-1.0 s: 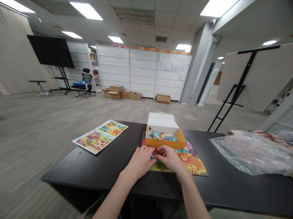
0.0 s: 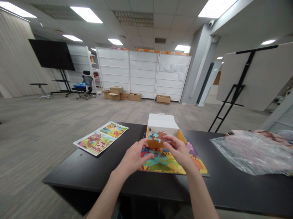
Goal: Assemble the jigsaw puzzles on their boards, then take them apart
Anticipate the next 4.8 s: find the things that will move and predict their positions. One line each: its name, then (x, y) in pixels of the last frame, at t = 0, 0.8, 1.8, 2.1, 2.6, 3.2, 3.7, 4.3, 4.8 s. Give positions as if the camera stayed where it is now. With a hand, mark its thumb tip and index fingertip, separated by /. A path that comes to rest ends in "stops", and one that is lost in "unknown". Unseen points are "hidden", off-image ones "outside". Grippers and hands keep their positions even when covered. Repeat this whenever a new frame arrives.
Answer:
yellow puzzle box with white lid: (166, 133) (166, 133) (166, 133) (166, 133) (166, 133) (165, 136) (136, 126) (129, 134) (128, 134)
red and teal jigsaw piece: (145, 155) (146, 154) (147, 153) (145, 154) (158, 139) hidden hidden hidden hidden
left hand: (152, 155)/(150, 141) (148, 159)/(146, 152) (147, 155)/(146, 149) (144, 157)/(145, 150) (150, 150)/(150, 141) (151, 145)/(149, 142) (126, 138)/(123, 139) (121, 144)/(118, 145) (147, 151)/(148, 146)
right hand: (163, 143)/(161, 139) (152, 154)/(149, 150) (153, 155)/(149, 152) (152, 153)/(149, 154) (160, 140)/(159, 139) (191, 136)/(190, 137) (184, 138)/(186, 137) (184, 140)/(187, 138) (185, 140)/(189, 137)

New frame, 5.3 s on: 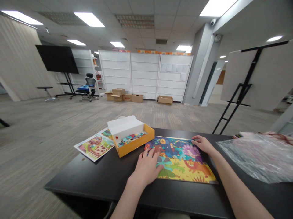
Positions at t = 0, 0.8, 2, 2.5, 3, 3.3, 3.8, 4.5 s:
large dark blue jigsaw section: (173, 148) (173, 148) (173, 148) (173, 148) (172, 149) (171, 150) (162, 147) (162, 147)
dark blue corner jigsaw piece: (194, 142) (193, 141) (166, 144) hidden hidden hidden hidden hidden
small purple jigsaw piece: hidden hidden hidden hidden hidden (196, 149) (195, 148) (170, 152)
left hand: (162, 165)/(161, 153) (162, 163)/(160, 154) (160, 146)/(162, 142) (122, 137)/(124, 134) (163, 158)/(165, 154) (167, 164)/(167, 159) (166, 164)/(167, 159) (168, 152)/(169, 149)
right hand: (191, 141)/(192, 140) (191, 140)/(192, 140) (181, 142)/(180, 143) (192, 151)/(193, 148) (193, 153)/(196, 148) (192, 148)/(193, 146) (191, 144)/(194, 145) (178, 148)/(179, 149)

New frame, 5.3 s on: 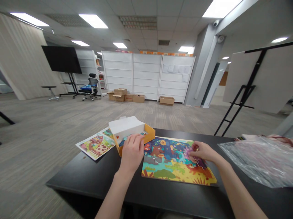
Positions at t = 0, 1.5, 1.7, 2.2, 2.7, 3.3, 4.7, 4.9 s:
pink and purple jigsaw chunk: (189, 154) (176, 149) (172, 152) (139, 131) hidden hidden hidden hidden
left hand: (142, 141)/(145, 138) (168, 157)/(169, 153) (171, 157)/(171, 154) (135, 134)/(135, 130) (131, 136)/(132, 131) (160, 160)/(160, 155) (135, 139)/(136, 137) (149, 148)/(150, 146)
right hand: (188, 153)/(193, 151) (179, 145)/(179, 146) (174, 149)/(176, 151) (180, 142)/(182, 143) (190, 146)/(192, 148) (200, 166)/(198, 158) (188, 141)/(187, 141) (184, 144)/(186, 143)

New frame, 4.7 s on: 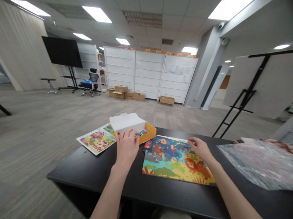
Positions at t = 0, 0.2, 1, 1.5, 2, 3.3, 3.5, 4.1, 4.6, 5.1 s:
large dark blue jigsaw section: (165, 148) (165, 148) (167, 155) (169, 155) (169, 161) (164, 167) stops
blue jigsaw piece: hidden hidden hidden hidden hidden (167, 149) (154, 139) hidden hidden hidden
left hand: (137, 137)/(138, 134) (150, 146)/(151, 144) (156, 162)/(153, 155) (155, 154)/(154, 148) (156, 160)/(152, 155) (166, 154)/(169, 143) (151, 140)/(153, 134) (148, 140)/(151, 135) (173, 169)/(172, 161) (175, 170)/(174, 161)
right hand: (188, 141)/(187, 141) (184, 144)/(185, 143) (187, 152)/(186, 148) (188, 153)/(187, 149) (187, 155)/(186, 150) (170, 152)/(171, 152) (173, 150)/(175, 150) (176, 157)/(179, 152) (176, 152)/(177, 152) (176, 149)/(178, 151)

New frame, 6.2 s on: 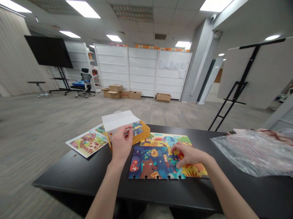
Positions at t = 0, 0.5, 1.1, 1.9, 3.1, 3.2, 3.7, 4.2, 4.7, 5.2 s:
teal and navy jigsaw piece: (177, 159) (175, 157) (174, 152) hidden hidden hidden hidden hidden hidden hidden
turquoise jigsaw piece: hidden hidden hidden (172, 171) (164, 152) (153, 143) hidden hidden hidden hidden
left hand: (132, 129)/(133, 127) (135, 139)/(137, 137) (169, 167)/(168, 166) (145, 139)/(144, 133) (161, 150)/(162, 146) (152, 142)/(151, 138) (148, 145)/(147, 142) (150, 154)/(149, 150) (158, 164)/(155, 155) (161, 163)/(157, 146)
right hand: (178, 168)/(173, 153) (174, 162)/(174, 153) (174, 148)/(174, 148) (180, 172)/(174, 157) (170, 150)/(171, 150) (170, 150)/(171, 150) (168, 152)/(170, 152) (166, 151)/(168, 151) (164, 155)/(163, 145) (162, 141)/(163, 141)

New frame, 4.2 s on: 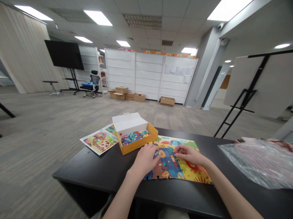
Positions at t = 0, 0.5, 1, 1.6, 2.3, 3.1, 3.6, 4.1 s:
blue edge jigsaw piece: (171, 152) (171, 152) (171, 147) (163, 144) hidden hidden hidden hidden
blue and orange jigsaw piece: hidden hidden hidden hidden (174, 159) (174, 156) (172, 153) (159, 143)
left hand: (159, 156)/(158, 153) (166, 167)/(164, 158) (169, 166)/(165, 149) (161, 147)/(160, 144) (167, 158)/(167, 153) (168, 167)/(171, 162) (171, 164)/(170, 159) (160, 143)/(159, 142)
right hand: (175, 155)/(175, 155) (172, 158)/(171, 149) (171, 145)/(171, 145) (170, 152)/(171, 149) (177, 165)/(173, 153) (174, 153)/(173, 153) (172, 149)/(171, 148) (172, 160)/(174, 155)

